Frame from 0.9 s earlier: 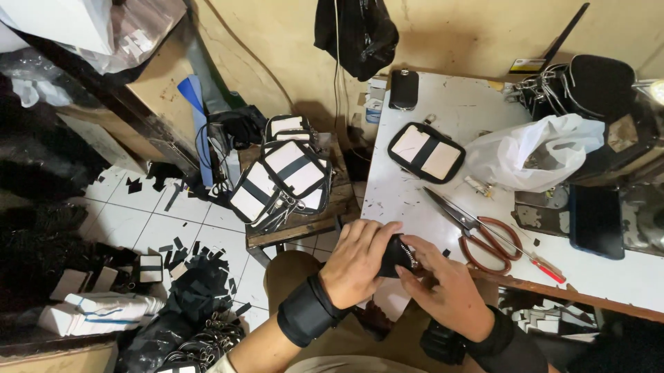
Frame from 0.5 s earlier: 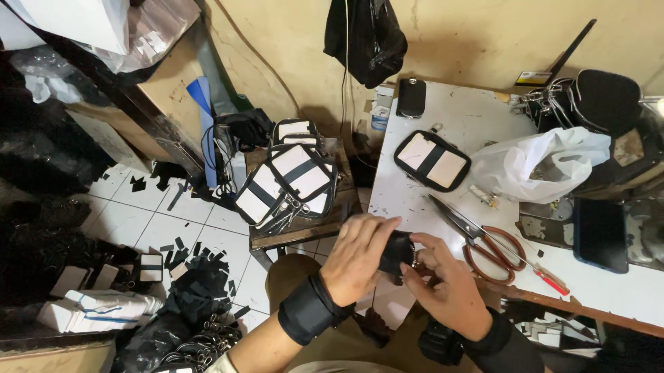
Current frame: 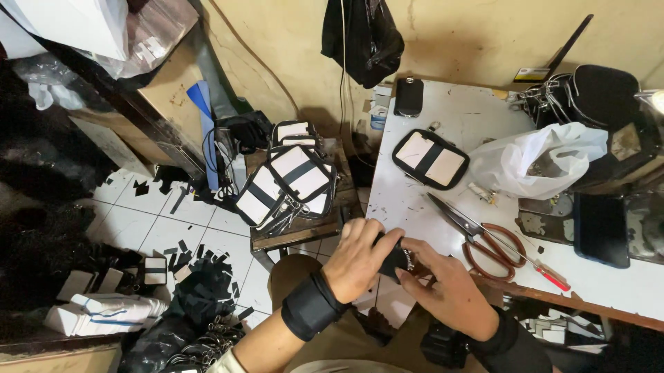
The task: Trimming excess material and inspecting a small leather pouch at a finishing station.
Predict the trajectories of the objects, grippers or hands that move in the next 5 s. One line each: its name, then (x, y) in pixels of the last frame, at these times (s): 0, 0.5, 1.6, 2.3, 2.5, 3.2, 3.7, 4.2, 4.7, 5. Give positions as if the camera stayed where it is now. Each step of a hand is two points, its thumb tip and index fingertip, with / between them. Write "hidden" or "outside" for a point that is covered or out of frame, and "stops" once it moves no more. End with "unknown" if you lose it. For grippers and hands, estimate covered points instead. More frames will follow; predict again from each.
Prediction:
black leather zip pouch: (392, 257) (396, 263) (414, 233) (384, 265) (385, 267) (383, 268) (384, 269) (385, 273) (390, 273) (393, 275)
left hand: (365, 264)/(399, 231) (391, 282)/(408, 236) (385, 283)/(324, 196) (384, 285)/(386, 252) (379, 285)/(389, 253) (384, 277)/(394, 248) (388, 278)/(397, 253) (386, 287)/(399, 246) (393, 293)/(403, 246) (400, 292)/(406, 247)
right hand: (398, 275)/(395, 243) (392, 287)/(398, 243) (449, 241)/(452, 205) (398, 250)/(398, 236) (403, 253)/(409, 238) (395, 280)/(397, 260) (392, 274)/(395, 267) (392, 269)/(390, 252) (397, 267)/(400, 256) (398, 266)/(403, 256)

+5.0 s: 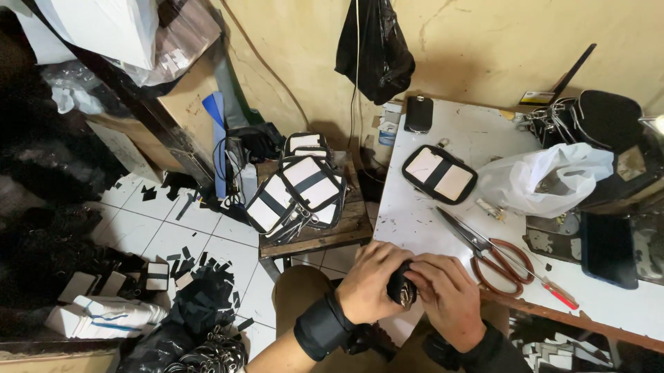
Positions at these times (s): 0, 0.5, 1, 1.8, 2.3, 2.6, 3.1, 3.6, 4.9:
black leather zip pouch: (402, 284) (402, 284) (396, 278) (409, 277) (425, 247) (421, 224) (432, 236) (430, 238) (416, 256)
left hand: (407, 302)/(414, 257) (411, 305)/(415, 261) (406, 303)/(405, 255) (396, 295)/(407, 253) (421, 243)/(396, 218) (412, 233)/(408, 201) (425, 247)/(422, 211) (403, 265)/(429, 221) (428, 252)/(425, 235)
right hand: (407, 275)/(412, 265) (424, 276)/(418, 266) (423, 279)/(408, 262) (400, 296)/(403, 258) (425, 289)/(422, 263) (441, 289)/(443, 263) (450, 266)/(457, 236) (459, 258)/(448, 235) (435, 274)/(425, 269)

